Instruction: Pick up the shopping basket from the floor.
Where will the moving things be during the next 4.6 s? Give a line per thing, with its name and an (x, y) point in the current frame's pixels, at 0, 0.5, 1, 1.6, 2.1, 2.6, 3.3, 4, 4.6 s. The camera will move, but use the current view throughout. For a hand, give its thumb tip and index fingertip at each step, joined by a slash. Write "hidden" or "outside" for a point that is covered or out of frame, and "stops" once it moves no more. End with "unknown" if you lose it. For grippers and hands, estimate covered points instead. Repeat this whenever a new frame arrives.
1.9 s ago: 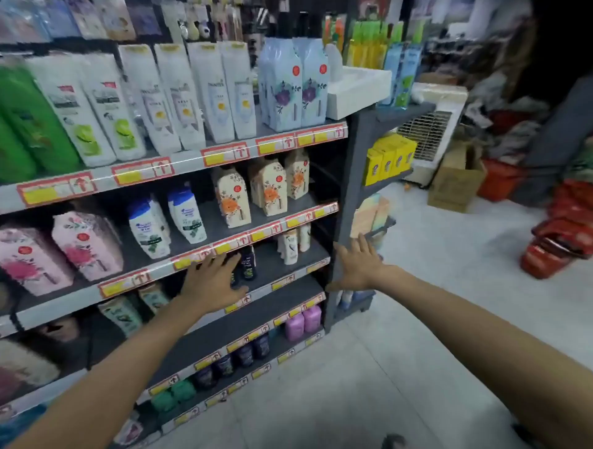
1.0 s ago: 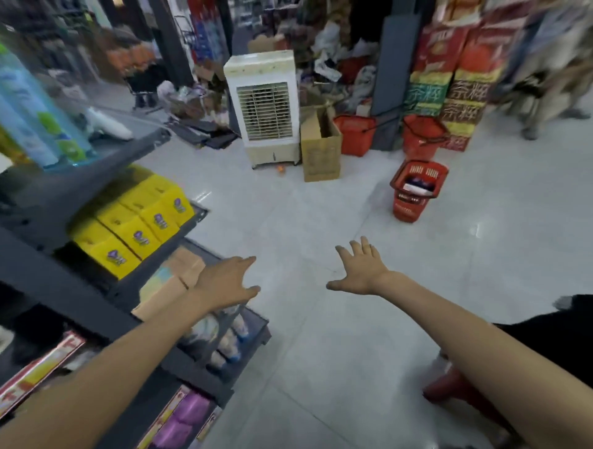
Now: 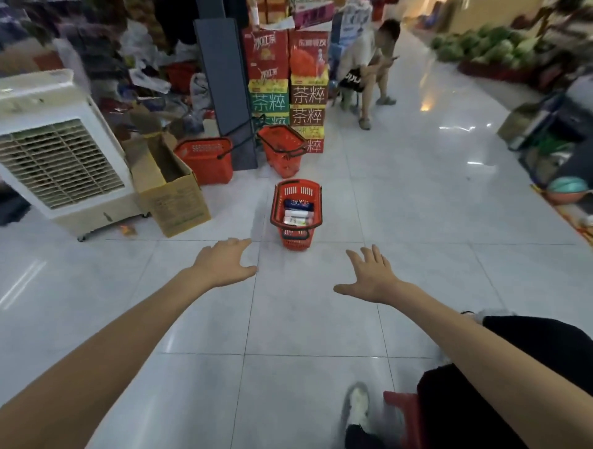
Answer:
red shopping basket: (296, 214) (296, 214) (296, 214) (296, 214) (296, 214) (296, 214) (296, 214) (298, 211) (303, 203)
left hand: (259, 267)/(251, 237) (307, 193)/(297, 176) (295, 153)/(284, 144) (279, 140)/(266, 136) (286, 138)/(268, 139) (310, 146)/(294, 153) (301, 187)/(293, 197) (293, 224)/(291, 229) (305, 214)/(306, 218)
right hand: (334, 284)/(351, 248) (367, 202)/(376, 182) (340, 164)/(345, 149) (318, 141)/(315, 131) (310, 130)/(300, 124) (320, 130)/(306, 127) (301, 165)/(289, 164) (296, 185)/(293, 183) (296, 171)/(294, 171)

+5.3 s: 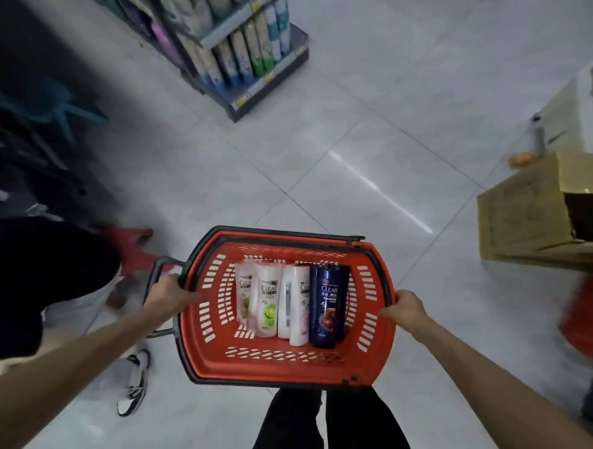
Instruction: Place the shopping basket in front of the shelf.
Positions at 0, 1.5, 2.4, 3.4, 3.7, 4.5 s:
red shopping basket: (285, 307) (138, 145) (81, 54) (76, 5) outside (79, 21)
white Clear shampoo bottle with lime label: (268, 299) (135, 166) (83, 77) (81, 18) (79, 6) (91, 30)
white Clear shampoo bottle with lime label: (245, 293) (129, 194) (86, 105) (87, 37) (91, 23) (103, 45)
left hand: (206, 299)/(197, 293) (56, 160)/(44, 167) outside outside outside outside
right hand: (380, 322)/(382, 314) (173, 88)/(175, 87) (118, 9)/(119, 6) outside outside (85, 10)/(84, 22)

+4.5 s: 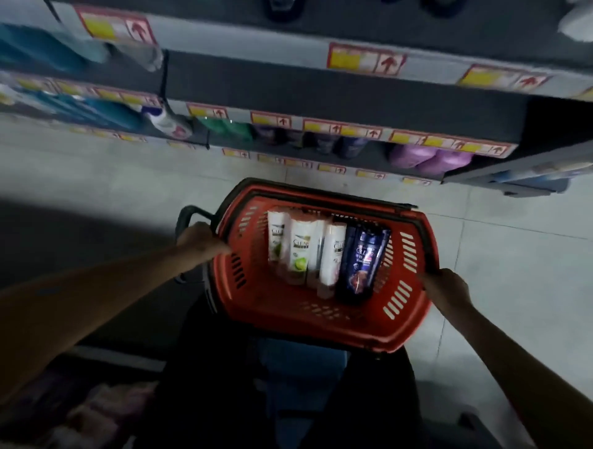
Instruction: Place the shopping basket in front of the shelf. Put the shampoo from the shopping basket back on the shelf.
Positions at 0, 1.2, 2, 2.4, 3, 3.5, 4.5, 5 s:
red shopping basket: (322, 265) (316, 216) stops
white Clear shampoo bottle with lime label: (300, 248) (299, 214) stops
white Clear shampoo bottle with lime label: (276, 237) (280, 209) (279, 203) stops
left hand: (232, 254)/(216, 252) (255, 202)/(235, 205) (296, 228)/(289, 204) (315, 224)/(312, 197) (313, 226)/(315, 198) (296, 225)/(291, 197) (300, 221)/(294, 196) (306, 215)/(287, 191)
right hand: (414, 268)/(420, 288) (376, 225)/(393, 221) (310, 238)/(323, 218) (322, 226)/(330, 198) (331, 237)/(334, 207) (320, 244)/(331, 213) (323, 230)/(323, 217) (324, 227)/(327, 219)

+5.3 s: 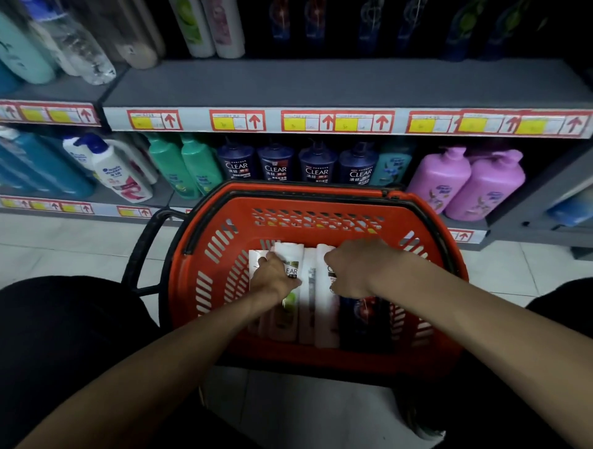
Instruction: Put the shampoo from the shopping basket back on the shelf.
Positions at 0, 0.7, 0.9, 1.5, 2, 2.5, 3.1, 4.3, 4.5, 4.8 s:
white Clear shampoo bottle with lime label: (287, 289) (283, 262) (282, 221) (329, 192) (335, 170) (241, 126) (155, 40) outside (176, 17) (176, 17)
left hand: (303, 282)/(274, 261) (304, 263)/(282, 243) (301, 217)/(291, 213) (272, 142)/(293, 174) (318, 138)/(316, 150) (241, 109)/(243, 104) (150, 38)/(143, 37) (171, 60)/(166, 38) (181, 70)/(162, 46) (175, 83)/(154, 36)
right hand: (338, 280)/(339, 272) (322, 289)/(333, 271) (293, 279)/(313, 234) (318, 235)/(304, 214) (308, 208)/(301, 185) (241, 184)/(264, 140) (157, 110)/(188, 95) (177, 55)/(204, 44) (178, 70)/(210, 45) (192, 84)/(219, 31)

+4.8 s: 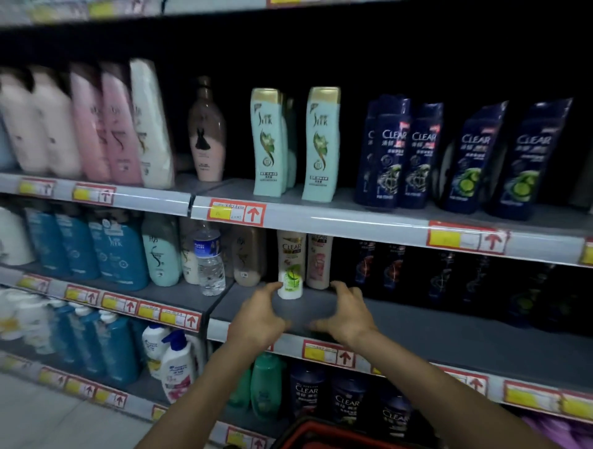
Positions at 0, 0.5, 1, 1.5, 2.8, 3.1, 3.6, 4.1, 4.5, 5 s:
white Clear shampoo bottle with lime label: outside outside outside outside outside outside outside outside outside (367, 432)
left hand: (293, 324)/(282, 284) (375, 407)/(349, 331) outside outside outside outside outside outside outside (370, 387)/(360, 386)
right hand: (306, 326)/(329, 285) (416, 439)/(432, 338) outside outside outside outside outside outside outside outside/(374, 429)

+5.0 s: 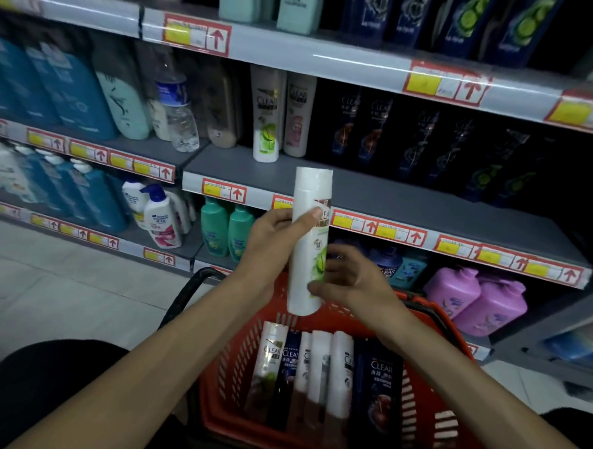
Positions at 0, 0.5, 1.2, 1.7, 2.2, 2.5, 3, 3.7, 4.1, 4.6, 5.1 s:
white Clear shampoo bottle with lime label: (309, 242) (276, 176) (261, 128) (263, 120) (262, 151) stops
white Clear shampoo bottle with lime label: (266, 368) (266, 368) (266, 368) (266, 368) (266, 368) (266, 368) (266, 368) (266, 368) (291, 368) (291, 377) (331, 318)
left hand: (319, 213)/(312, 217) (268, 161)/(275, 163) (240, 161)/(242, 136) (249, 164)/(251, 136) (265, 176)/(254, 139) (298, 217)/(287, 174) (291, 338)/(293, 300) (291, 357)/(286, 324) (298, 349)/(295, 330) (285, 373)/(286, 359) (321, 292)/(305, 286)
right hand: (310, 285)/(320, 249) (258, 229)/(268, 205) (245, 159)/(261, 146) (249, 156)/(270, 144) (267, 188)/(295, 155) (302, 238)/(330, 179) (355, 394)/(345, 321) (382, 388)/(361, 354) (385, 392)/(361, 356) (372, 397)/(348, 363) (317, 369)/(322, 318)

